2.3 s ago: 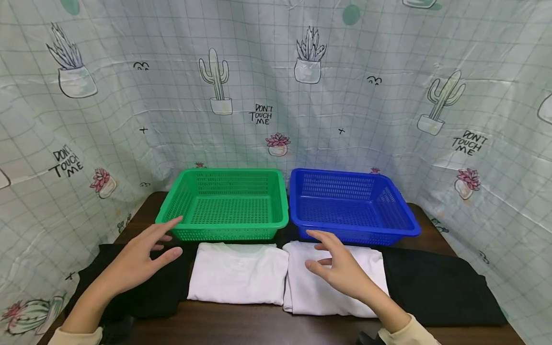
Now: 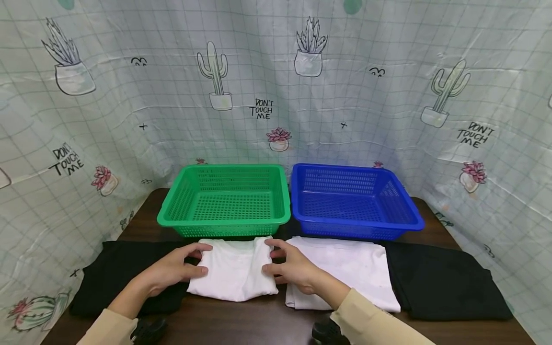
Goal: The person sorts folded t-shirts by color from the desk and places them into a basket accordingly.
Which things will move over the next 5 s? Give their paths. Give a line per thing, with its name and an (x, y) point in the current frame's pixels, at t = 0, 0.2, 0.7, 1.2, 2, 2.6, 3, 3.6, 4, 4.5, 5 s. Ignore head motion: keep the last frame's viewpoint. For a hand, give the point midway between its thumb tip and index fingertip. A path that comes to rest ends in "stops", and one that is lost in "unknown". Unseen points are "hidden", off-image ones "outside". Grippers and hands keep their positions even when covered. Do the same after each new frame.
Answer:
folded white t-shirt: (235, 270) (234, 271) (235, 269) (234, 265) (225, 208) (222, 196) (227, 194) (230, 194) (229, 195) (229, 199) (230, 204)
left hand: (214, 257) (214, 259) (213, 258) (206, 253) (198, 198) (200, 185) (208, 183) (214, 182) (213, 184) (215, 190) (215, 197)
right hand: (265, 255) (264, 257) (268, 258) (272, 253) (263, 198) (255, 187) (257, 186) (260, 189) (260, 191) (261, 194) (258, 199)

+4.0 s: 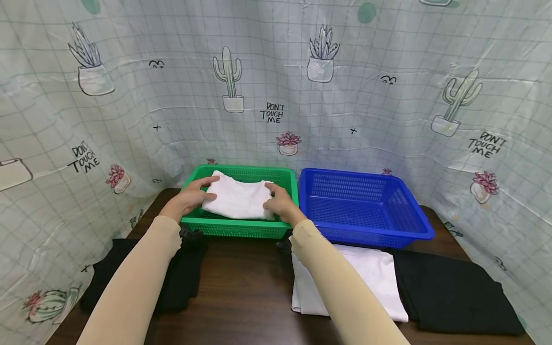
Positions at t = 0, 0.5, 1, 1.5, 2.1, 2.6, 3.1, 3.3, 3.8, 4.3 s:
folded white t-shirt: (239, 197) (239, 201) (239, 206) stops
left hand: (222, 186) (223, 191) (224, 198) (224, 205) (225, 205) (225, 205) (223, 199) (227, 191) (258, 201) (287, 246)
right hand: (268, 194) (269, 197) (266, 202) (261, 206) (261, 206) (261, 205) (260, 200) (265, 196) (312, 212) (370, 243)

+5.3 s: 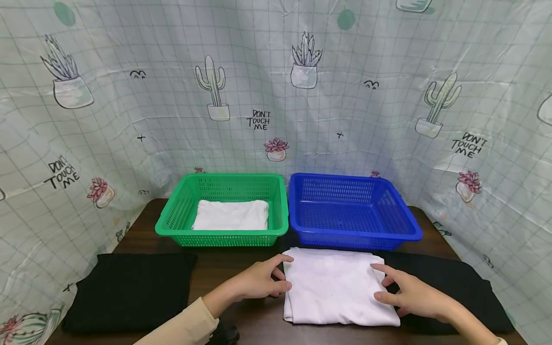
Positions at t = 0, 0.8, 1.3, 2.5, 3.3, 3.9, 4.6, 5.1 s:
folded lavender-white t-shirt: (337, 287) (335, 284) (333, 283) (325, 285) (325, 285) (324, 284) (322, 285) (312, 266)
left hand: (295, 271) (300, 272) (298, 273) (298, 273) (298, 274) (296, 272) (292, 270) (278, 246)
right hand: (374, 276) (372, 276) (371, 272) (360, 272) (358, 273) (357, 275) (358, 270) (350, 250)

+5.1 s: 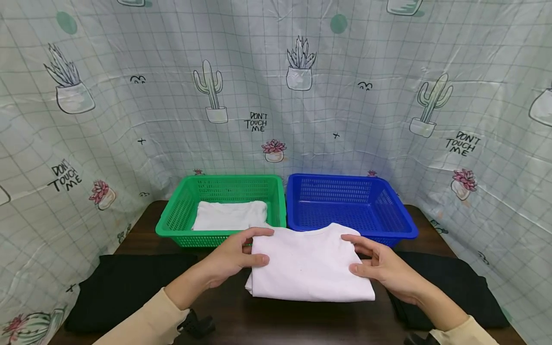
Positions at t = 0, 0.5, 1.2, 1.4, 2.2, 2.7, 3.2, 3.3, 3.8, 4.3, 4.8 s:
folded lavender-white t-shirt: (309, 265) (276, 220) (234, 195) (227, 201) (225, 212) stops
left hand: (275, 244) (242, 203) (208, 182) (203, 188) (208, 199) (209, 208) (210, 210) (210, 211) (208, 210) (198, 192) (144, 210)
right hand: (346, 249) (316, 208) (269, 187) (261, 191) (254, 205) (251, 208) (249, 210) (249, 211) (249, 210) (244, 200) (228, 222)

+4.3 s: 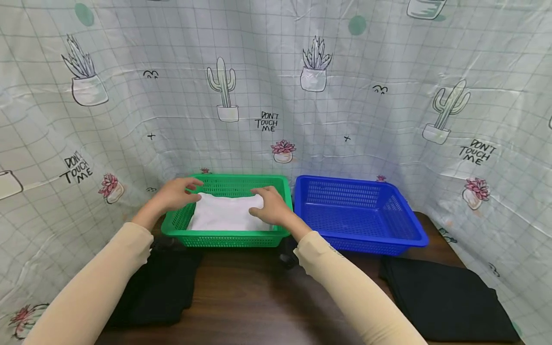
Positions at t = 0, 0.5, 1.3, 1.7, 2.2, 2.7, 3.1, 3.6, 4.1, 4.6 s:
folded black t-shirt: (143, 288) (143, 288) (143, 288) (138, 287) (144, 286) (145, 286) (147, 288) (156, 276) (219, 236) (290, 212)
left hand: (206, 191) (153, 206) (125, 263) (127, 265) (133, 261) (134, 265) (135, 265) (136, 250) (196, 214) (268, 191)
right hand: (253, 200) (237, 222) (205, 270) (195, 272) (193, 271) (186, 270) (183, 270) (199, 258) (254, 221) (318, 199)

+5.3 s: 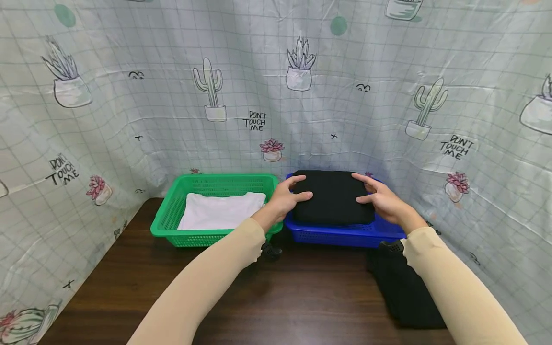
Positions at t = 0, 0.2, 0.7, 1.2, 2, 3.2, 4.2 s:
folded black t-shirt: (333, 197) (341, 200) (343, 207) (340, 211) (338, 214) stops
left hand: (312, 184) (319, 188) (324, 196) (321, 200) (320, 204) (321, 212) (336, 199)
right hand: (355, 187) (360, 189) (365, 199) (360, 203) (357, 209) (354, 216) (386, 210)

